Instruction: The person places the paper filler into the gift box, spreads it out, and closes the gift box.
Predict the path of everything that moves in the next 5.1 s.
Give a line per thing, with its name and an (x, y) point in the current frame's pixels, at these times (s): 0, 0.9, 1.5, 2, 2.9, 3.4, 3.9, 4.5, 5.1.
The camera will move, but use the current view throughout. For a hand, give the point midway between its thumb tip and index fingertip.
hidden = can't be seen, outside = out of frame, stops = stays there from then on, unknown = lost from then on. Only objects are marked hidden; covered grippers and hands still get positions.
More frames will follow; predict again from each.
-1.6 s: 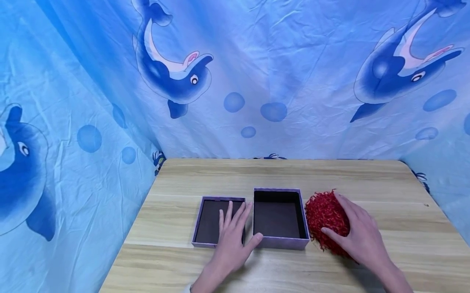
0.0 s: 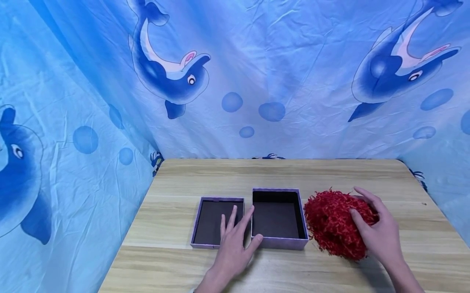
red shredded paper clump: (339, 218) (346, 196) (323, 192) (280, 210) (274, 217) (271, 217) (271, 217) (277, 218) (277, 218)
right hand: (352, 199) (369, 178) (339, 176) (279, 191) (277, 201) (259, 207) (267, 207) (300, 206) (338, 206)

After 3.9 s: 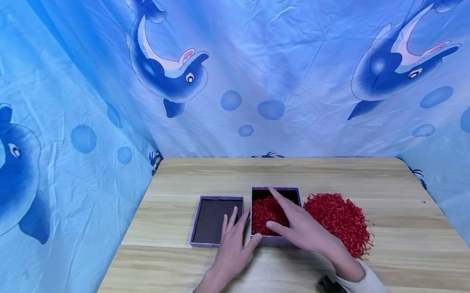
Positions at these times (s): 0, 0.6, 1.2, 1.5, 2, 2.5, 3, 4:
red shredded paper clump: (339, 222) (339, 222) (339, 222) (339, 222) (329, 222) (329, 221) (331, 218) (315, 204)
right hand: (266, 205) (299, 204) (337, 204) (336, 207) (327, 218) (332, 216) (338, 211) (323, 199)

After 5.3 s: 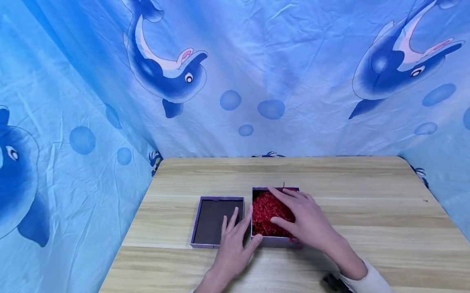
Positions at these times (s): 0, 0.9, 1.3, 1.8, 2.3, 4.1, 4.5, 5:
right hand: (267, 204) (312, 209) (272, 197) (276, 191) (326, 202) (295, 190) (268, 193) (278, 193)

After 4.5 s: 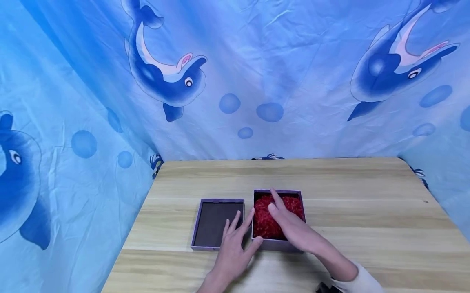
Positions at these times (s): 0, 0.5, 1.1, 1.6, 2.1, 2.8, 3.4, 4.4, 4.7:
purple gift box lid with bow: (218, 224) (218, 224) (218, 224) (218, 224) (218, 224) (219, 224) (220, 224) (219, 211) (238, 204)
left hand: (254, 224) (254, 225) (254, 224) (254, 224) (216, 206) (189, 205) (192, 208) (183, 197) (193, 191)
right hand: (268, 195) (277, 195) (277, 199) (287, 201) (258, 227) (227, 227) (229, 227) (237, 221) (262, 211)

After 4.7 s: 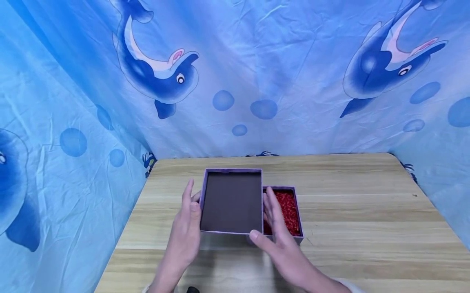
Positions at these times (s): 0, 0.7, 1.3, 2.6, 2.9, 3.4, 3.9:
purple gift box lid with bow: (232, 201) (266, 199) (273, 189) (275, 199) (272, 201) (275, 209) (273, 211)
left hand: (187, 189) (217, 192) (223, 192) (239, 208) (238, 212) (245, 220) (247, 223)
right hand: (256, 208) (302, 196) (316, 188) (311, 194) (304, 195) (304, 203) (301, 206)

